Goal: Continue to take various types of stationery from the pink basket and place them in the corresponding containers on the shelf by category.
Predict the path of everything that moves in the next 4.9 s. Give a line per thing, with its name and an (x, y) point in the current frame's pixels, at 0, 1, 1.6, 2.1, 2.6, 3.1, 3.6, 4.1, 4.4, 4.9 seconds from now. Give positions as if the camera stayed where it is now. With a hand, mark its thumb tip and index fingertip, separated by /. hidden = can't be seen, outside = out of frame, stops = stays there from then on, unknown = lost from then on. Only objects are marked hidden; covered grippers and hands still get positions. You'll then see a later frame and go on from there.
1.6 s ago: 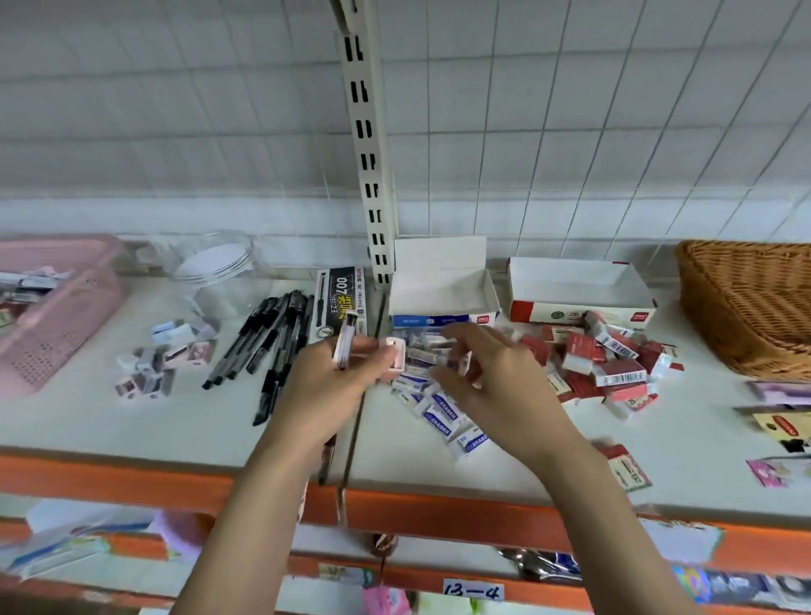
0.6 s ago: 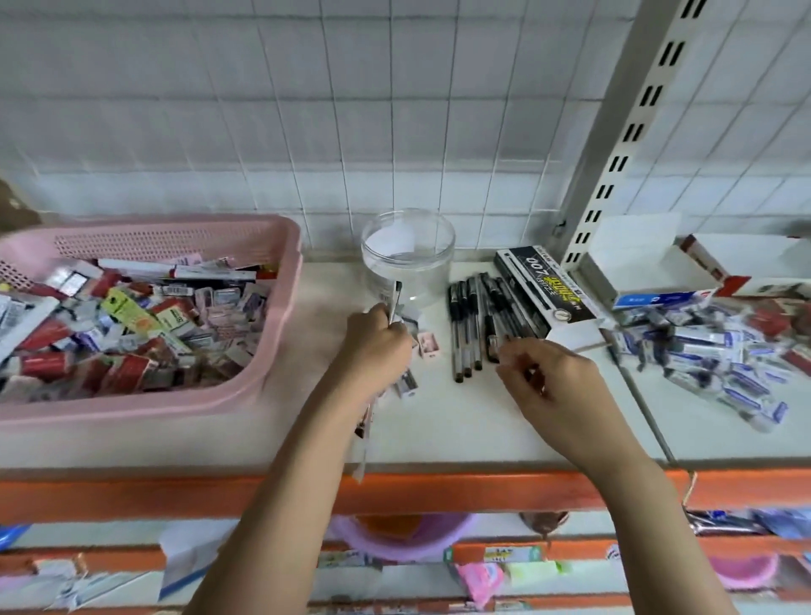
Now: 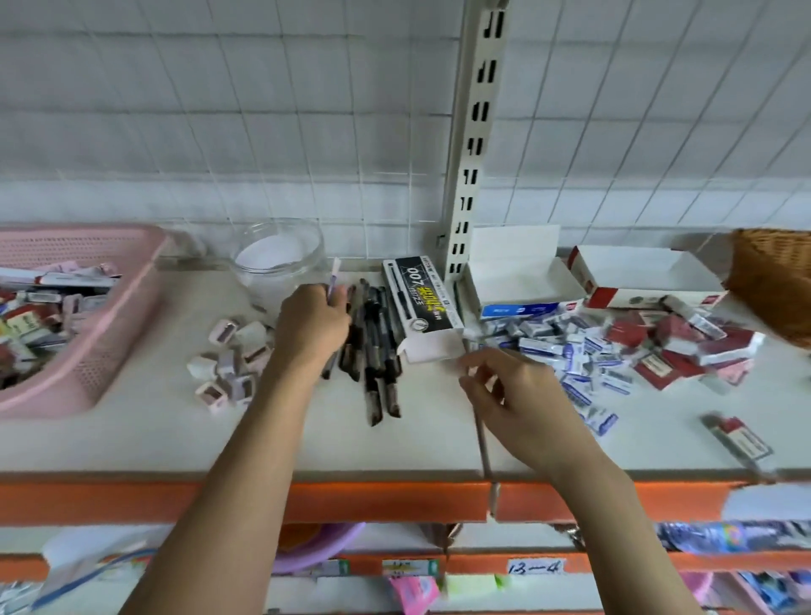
slim white refill packet: (333, 284) outside outside hidden hidden hidden hidden hidden hidden hidden
green and orange refill packet: outside outside outside outside outside outside outside (3, 323) outside outside
left hand: (341, 278)/(340, 305) outside outside (298, 428)/(303, 435) (41, 385)/(51, 384) outside outside outside outside outside
right hand: (465, 376)/(457, 364) outside outside (426, 428)/(416, 408) (167, 383)/(165, 375) outside outside/(13, 302) outside/(16, 291) outside/(32, 308) outside

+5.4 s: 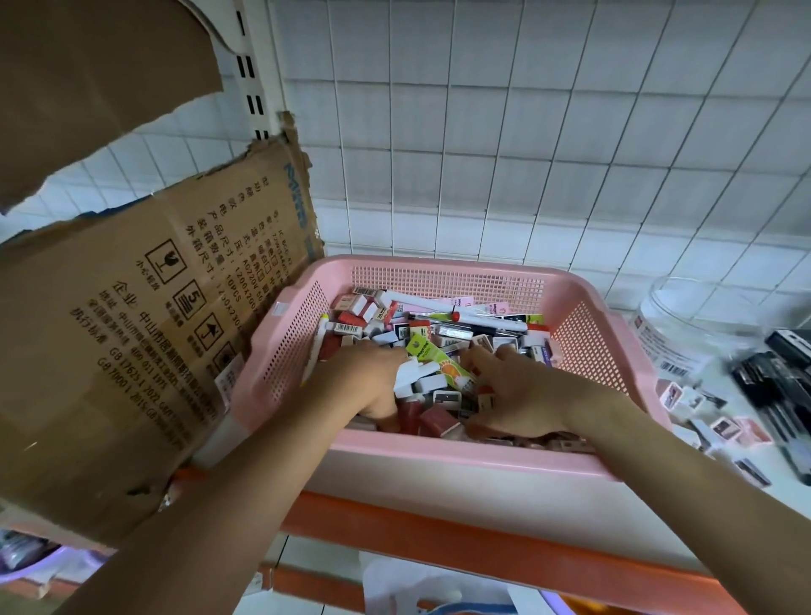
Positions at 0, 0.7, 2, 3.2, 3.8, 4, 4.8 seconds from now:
bunch of white markers: (416, 377) (422, 379) (747, 379) outside outside outside outside
green and orange refill packet: (444, 363) (471, 325) outside outside outside outside outside
red-sleeved eraser: hidden hidden (804, 362) outside outside outside outside
red-sleeved eraser: hidden (494, 360) outside outside outside outside outside
left hand: (379, 396)/(400, 343) (389, 400)/(415, 354) outside outside outside outside outside
right hand: (457, 424)/(451, 348) (485, 375)/(491, 344) outside outside outside outside outside

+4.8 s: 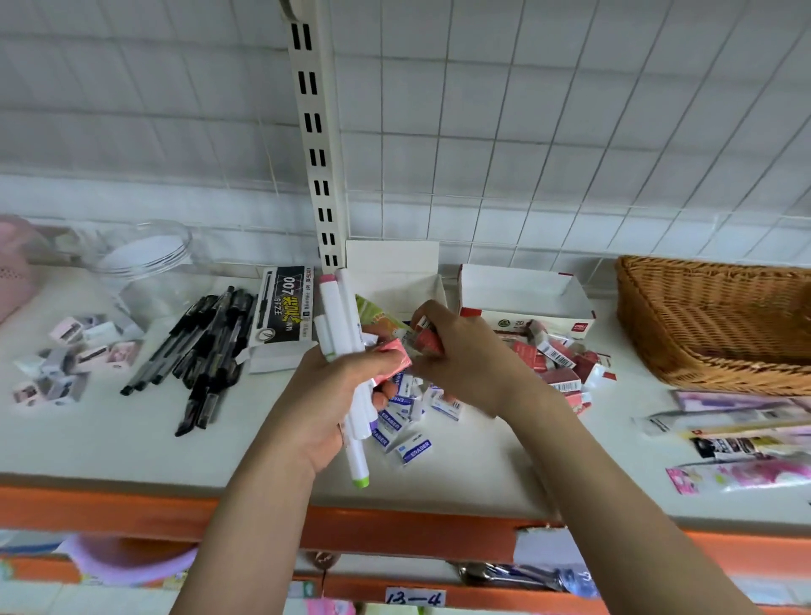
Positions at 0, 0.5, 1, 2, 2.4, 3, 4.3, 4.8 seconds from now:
bunch of white markers: (346, 374) (334, 382) (430, 367) (475, 378) (462, 389) (507, 357) (527, 358) (524, 311)
green and orange refill packet: (390, 322) (386, 320) (539, 302) (599, 307) (555, 309) (637, 323) (627, 381) (673, 368)
red-sleeved eraser: (392, 359) (374, 365) (461, 352) (503, 359) (492, 366) (516, 411) (536, 436) (536, 436)
red-sleeved eraser: (428, 340) (424, 326) (572, 328) hidden hidden hidden hidden hidden
left hand: (408, 358)/(401, 344) (395, 356)/(382, 343) (489, 343)/(477, 336) (534, 356)/(525, 345) (516, 365)/(518, 348) (557, 309)/(549, 331) (566, 340)/(563, 340) (565, 284)/(571, 310)
right hand: (402, 358)/(411, 329) (399, 332)/(407, 308) (535, 324)/(548, 307) (617, 305)/(591, 308) (568, 344)/(556, 316) (619, 334)/(644, 345) (612, 400)/(642, 418) (647, 384)/(688, 411)

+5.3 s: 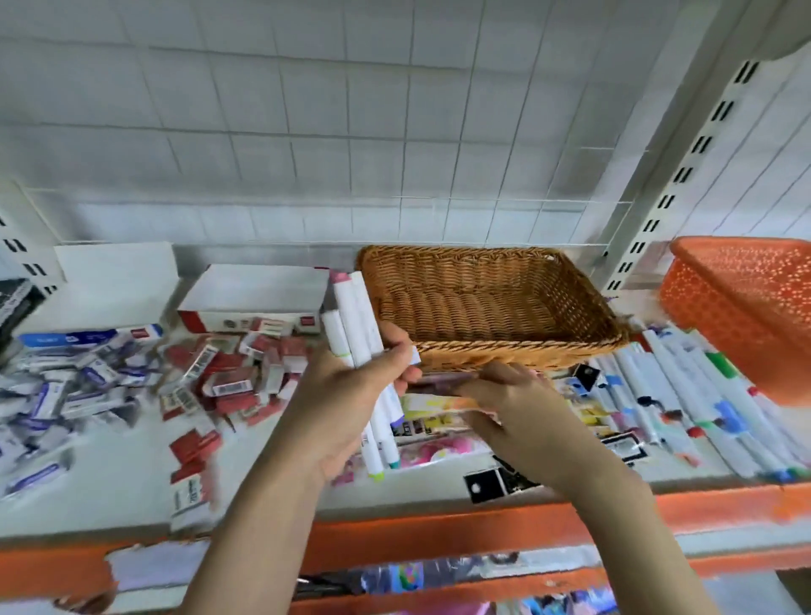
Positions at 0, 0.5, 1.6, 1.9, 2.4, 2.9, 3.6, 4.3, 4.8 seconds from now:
bunch of white markers: (365, 374) (642, 362) (690, 395) (660, 366) hidden hidden hidden hidden hidden
left hand: (410, 350)/(410, 344) (684, 344)/(698, 362) (698, 336)/(697, 307) (552, 347)/(548, 350) outside outside outside outside outside
right hand: (464, 413)/(448, 394) (718, 385)/(691, 377) (732, 380)/(715, 376) (644, 384)/(631, 380) (198, 430)/(212, 428) (6, 385)/(17, 387) outside outside outside

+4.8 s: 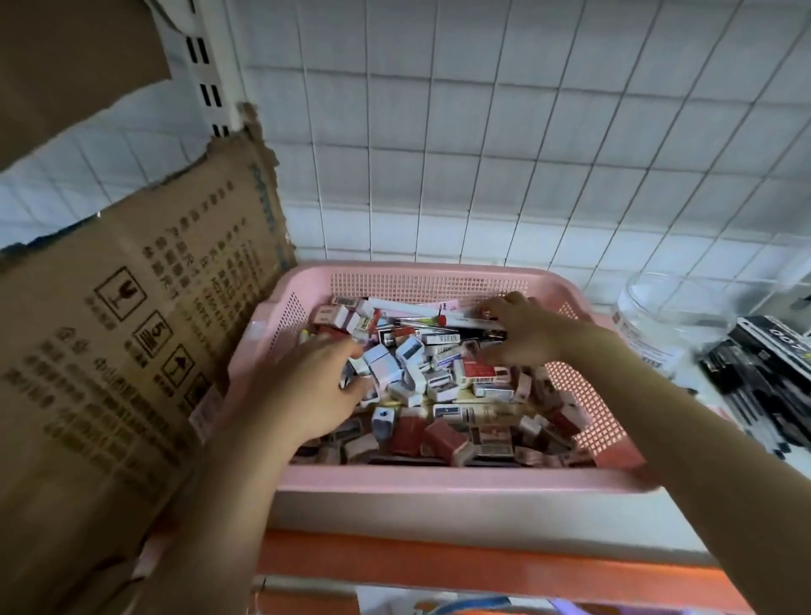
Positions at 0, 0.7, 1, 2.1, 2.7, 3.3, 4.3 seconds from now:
bunch of black pen, red-capped marker and black refill packet: (459, 325) (459, 357) (459, 345) (530, 312) (560, 337) (591, 352) outside
red and white eraser: hidden hidden hidden hidden hidden (414, 321) (710, 372)
handful of pastel pencil sharpeners: hidden hidden hidden hidden (412, 371) (393, 332) (687, 392)
left hand: (374, 370)/(364, 341) (384, 387)/(367, 344) (377, 384)/(365, 347) (429, 381)/(406, 332) (399, 388)/(428, 337) (442, 327)/(442, 290) (739, 381)/(720, 342)
right hand: (470, 355)/(474, 304) (469, 398)/(469, 345) (463, 367)/(458, 341) (513, 322)/(528, 322) (546, 341)/(549, 330) (560, 353)/(589, 364) outside

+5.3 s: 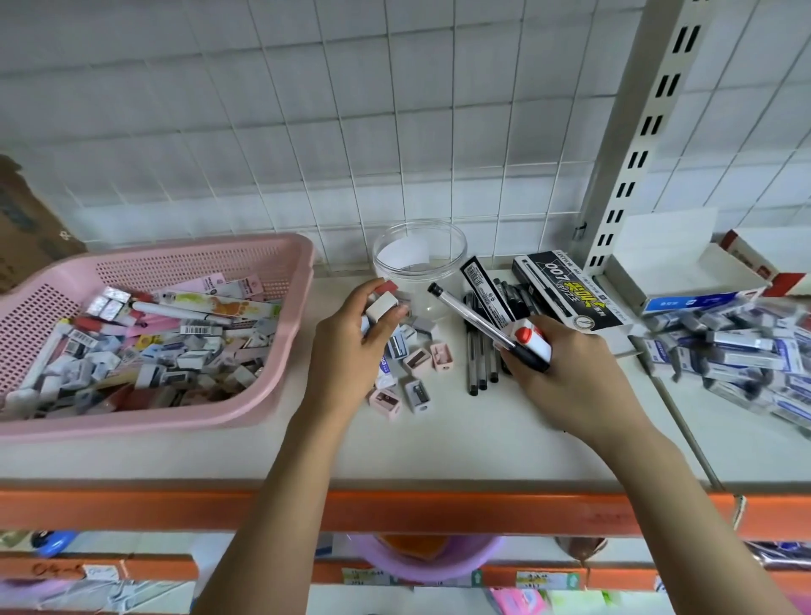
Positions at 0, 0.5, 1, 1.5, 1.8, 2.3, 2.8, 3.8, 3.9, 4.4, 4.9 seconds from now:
bunch of black pen, red-capped marker and black refill packet: (517, 340) (520, 339) (512, 345) (510, 352) (504, 355) (482, 355) (479, 367) (418, 324) (422, 322) (483, 315) (810, 313)
red and white eraser: (381, 303) (386, 295) (378, 303) (390, 308) (386, 305) (332, 383) (345, 383) (327, 378) (327, 379) (357, 358) (570, 318)
handful of pastel pencil sharpeners: (369, 326) (377, 321) (366, 327) (390, 333) (374, 371) stops
left hand: (401, 307)/(389, 282) (403, 294)/(388, 272) (398, 305)/(391, 279) (412, 329)/(404, 285) (380, 318)/(403, 295) (341, 387)/(336, 374) (364, 378)/(353, 360) (336, 380)/(330, 372) (337, 381)/(330, 372) (353, 364)/(359, 330) (601, 315)/(602, 302)
right hand: (503, 343)/(515, 351) (507, 344)/(519, 356) (500, 353)/(514, 360) (498, 359)/(507, 362) (494, 363)/(500, 364) (475, 364)/(476, 352) (472, 377)/(476, 363) (396, 347)/(416, 352) (403, 353)/(411, 350) (443, 319)/(486, 356) (736, 321)/(788, 350)

